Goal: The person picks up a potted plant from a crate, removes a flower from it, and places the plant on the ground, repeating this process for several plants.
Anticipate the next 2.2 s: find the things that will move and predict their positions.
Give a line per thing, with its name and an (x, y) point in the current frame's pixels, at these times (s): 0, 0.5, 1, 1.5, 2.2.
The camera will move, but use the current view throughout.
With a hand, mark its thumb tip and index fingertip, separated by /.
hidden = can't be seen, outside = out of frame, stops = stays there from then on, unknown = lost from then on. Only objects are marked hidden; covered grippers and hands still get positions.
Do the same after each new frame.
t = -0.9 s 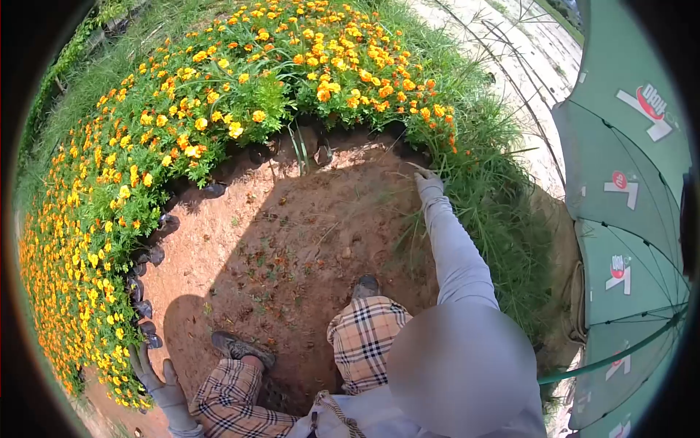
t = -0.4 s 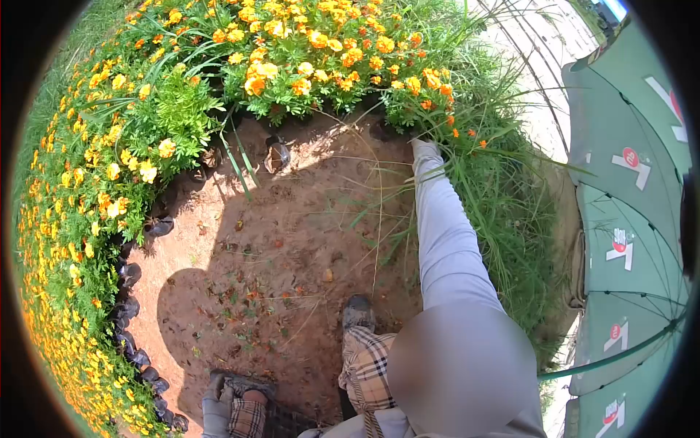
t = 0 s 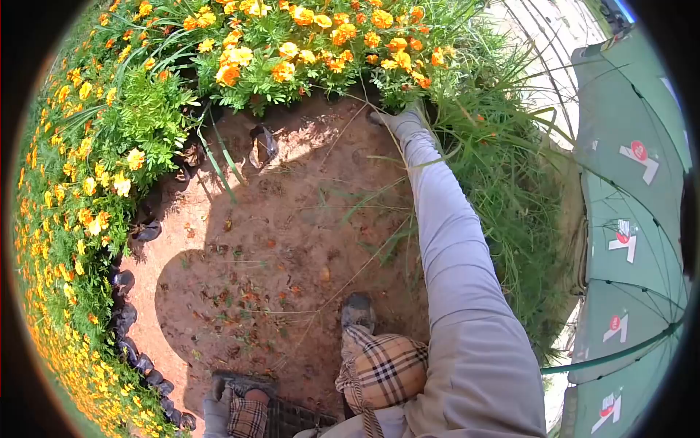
marigold plant in black pot: (409, 83) (417, 117) (191, 376) outside outside
left hand: (228, 391)/(220, 381) (236, 392)/(228, 380) (232, 418)/(183, 408) outside outside/(212, 429)
right hand: (372, 115)/(415, 92) (404, 127)/(406, 125) (203, 384)/(173, 356) outside outside

